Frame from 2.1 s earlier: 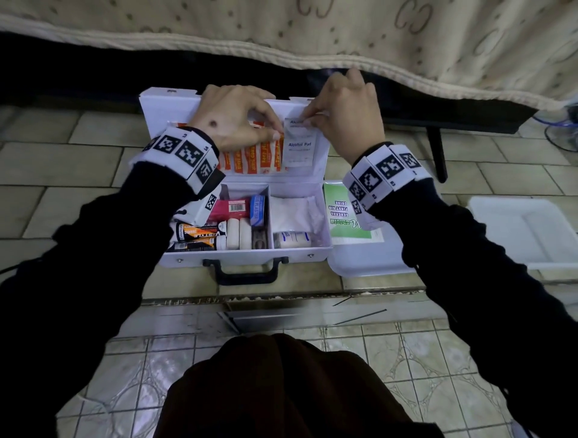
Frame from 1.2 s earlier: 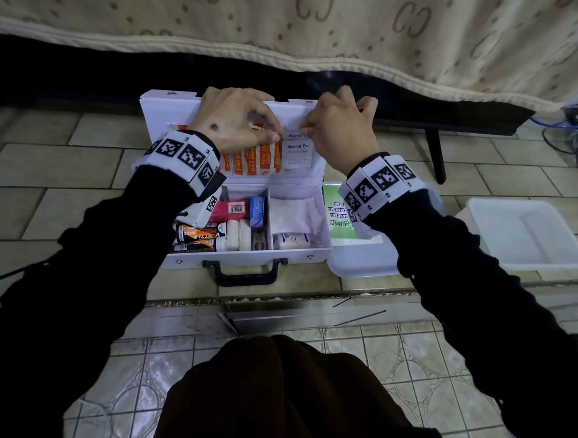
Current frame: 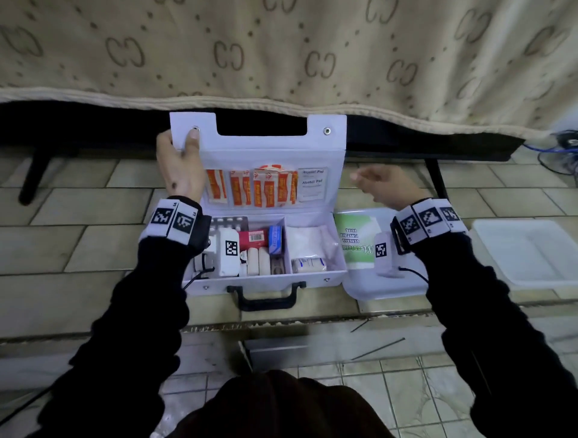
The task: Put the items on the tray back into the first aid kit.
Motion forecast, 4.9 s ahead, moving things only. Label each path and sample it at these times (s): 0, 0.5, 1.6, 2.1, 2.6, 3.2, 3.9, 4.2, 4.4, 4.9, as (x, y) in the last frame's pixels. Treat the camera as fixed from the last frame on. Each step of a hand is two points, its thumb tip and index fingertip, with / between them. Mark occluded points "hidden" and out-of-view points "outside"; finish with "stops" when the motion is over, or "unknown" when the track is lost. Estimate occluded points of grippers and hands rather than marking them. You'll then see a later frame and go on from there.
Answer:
green first aid guide booklet: (357, 239) (356, 237) (298, 134) (293, 186) (290, 204) (291, 207) (323, 101) (300, 145) (301, 157) (302, 162)
left hand: (188, 128)/(180, 133) (191, 130)/(180, 133) (192, 136)/(192, 133) (193, 137)/(193, 131) (194, 135)/(193, 130) (204, 137)/(202, 131) (256, 160)/(280, 157) (256, 164)/(280, 159) (256, 165)/(278, 155) (262, 159)/(270, 153)
right hand: (349, 176)/(351, 180) (340, 254)/(370, 240) (316, 135)/(315, 125) (318, 181)/(310, 175) (311, 197)/(307, 191) (311, 199)/(305, 191) (342, 105)/(340, 104) (319, 131)/(312, 130) (313, 140)/(306, 136) (314, 147)/(305, 143)

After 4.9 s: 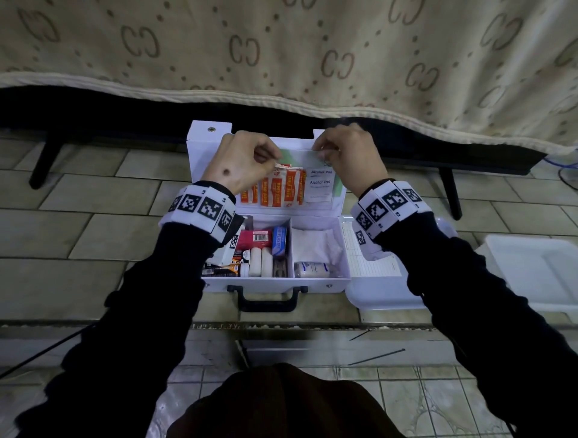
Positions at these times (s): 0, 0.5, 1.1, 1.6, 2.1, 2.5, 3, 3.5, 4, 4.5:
white lined record card: (370, 256) (370, 256) (369, 252) (376, 209) (291, 189) (286, 185) (232, 86) (213, 101) (214, 144) (209, 156)
left hand: (272, 158)/(280, 153) (271, 157)/(279, 149) (270, 156)/(279, 149) (270, 156)/(280, 152) (261, 154)/(278, 148) (204, 130)/(211, 117) (179, 135)/(180, 118) (174, 139)/(178, 117) stops
right hand: (326, 149)/(317, 145) (358, 142)/(352, 133) (346, 254)/(384, 240) (388, 210)/(396, 196) (297, 189)/(298, 172) (287, 182)/(295, 158) (267, 78)/(270, 67) (243, 87)/(248, 80) (233, 135)/(230, 113) (226, 128)/(216, 125)

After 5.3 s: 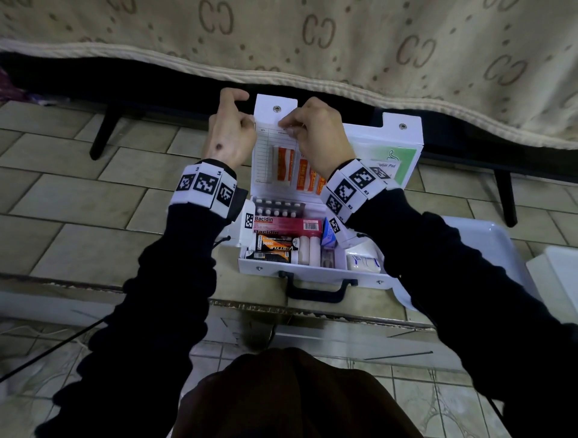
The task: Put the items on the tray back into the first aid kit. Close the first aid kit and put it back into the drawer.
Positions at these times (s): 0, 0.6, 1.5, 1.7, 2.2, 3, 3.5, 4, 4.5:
white first aid kit box: (323, 206) (325, 203) (329, 209) (332, 220) (331, 254) (324, 247) (323, 245) stops
white lined record card: (274, 149) (296, 155) (296, 155) hidden hidden hidden hidden hidden hidden
left hand: (244, 124)/(244, 99) (263, 117)/(242, 98) (245, 108)/(247, 112) (239, 132)/(249, 152) (249, 251)/(243, 256) (255, 268)/(235, 238) (254, 268)/(250, 239) (256, 267)/(250, 241) (394, 246)/(381, 216)
right hand: (291, 126)/(281, 120) (416, 114)/(442, 102) (463, 120)/(428, 147) (477, 149)/(432, 176) (410, 275)/(406, 269) (385, 287)/(391, 261) (380, 283)/(387, 253) (377, 280)/(388, 253) (404, 348)/(388, 346)

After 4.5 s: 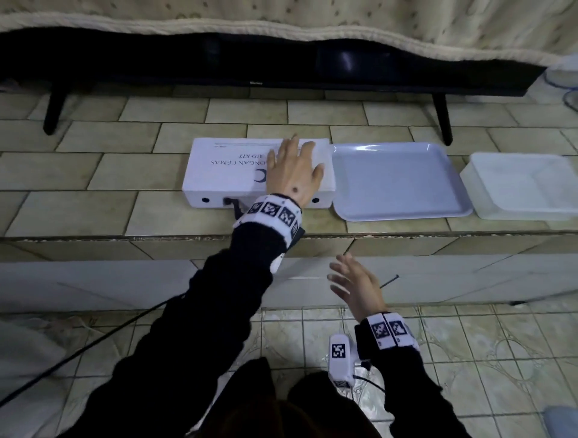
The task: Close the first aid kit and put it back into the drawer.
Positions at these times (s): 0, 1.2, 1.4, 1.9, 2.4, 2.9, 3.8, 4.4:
white first aid kit box: (258, 172) (258, 172) (258, 172) (258, 172) (258, 172) (258, 172) (258, 184) (256, 194)
white drawer: (388, 280) (384, 278) (392, 280) (405, 282) (403, 288) (402, 302) (398, 298) (398, 298)
left hand: (320, 162)/(309, 140) (316, 159)/(300, 137) (315, 159)/(299, 137) (318, 160)/(300, 138) (318, 161)/(301, 138) (319, 160)/(301, 138) (232, 177)/(204, 164) (290, 220)/(270, 193)
right hand: (346, 255)/(335, 257) (366, 276)/(362, 276) (366, 286)/(362, 286) (352, 277)/(352, 265) (358, 298)/(354, 286) (365, 330)/(354, 314) (290, 186)/(293, 165) (276, 166)/(265, 145)

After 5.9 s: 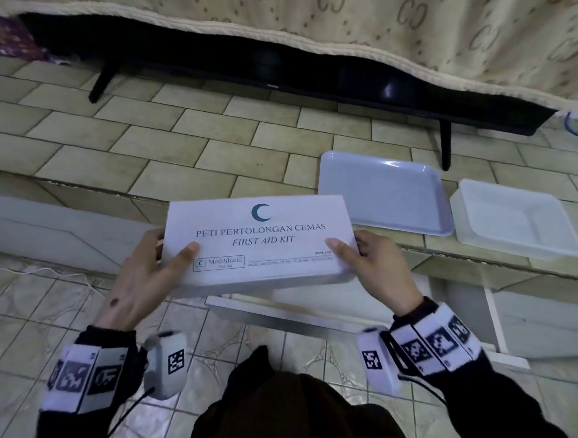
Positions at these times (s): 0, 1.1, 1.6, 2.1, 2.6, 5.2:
white first aid kit box: (260, 242) (311, 301) (303, 289) (298, 288) (318, 290) (318, 290)
white plastic tub: (513, 219) (513, 219) (513, 219) (513, 219) (513, 219) (400, 310)
left hand: (208, 247)/(182, 232) (272, 273)/(254, 274) unknown
right hand: (331, 241)/(343, 259) (357, 293)/(373, 311) (346, 301)/(354, 301) (342, 305)/(346, 313) (400, 245)/(394, 242) (428, 304)/(433, 302)

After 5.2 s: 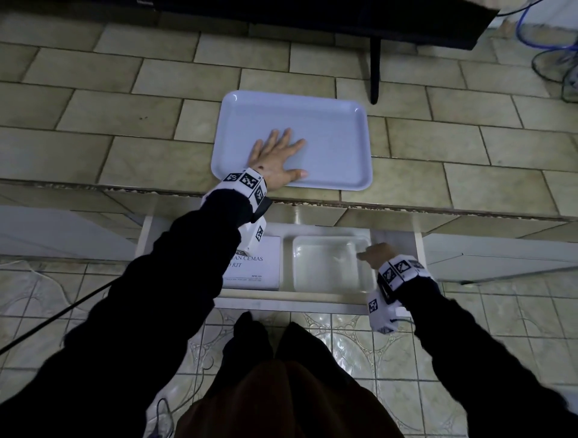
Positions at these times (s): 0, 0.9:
left hand: (304, 171)/(301, 137) (284, 163)/(278, 132)
right hand: (357, 255)/(365, 252) (268, 286)/(256, 299)

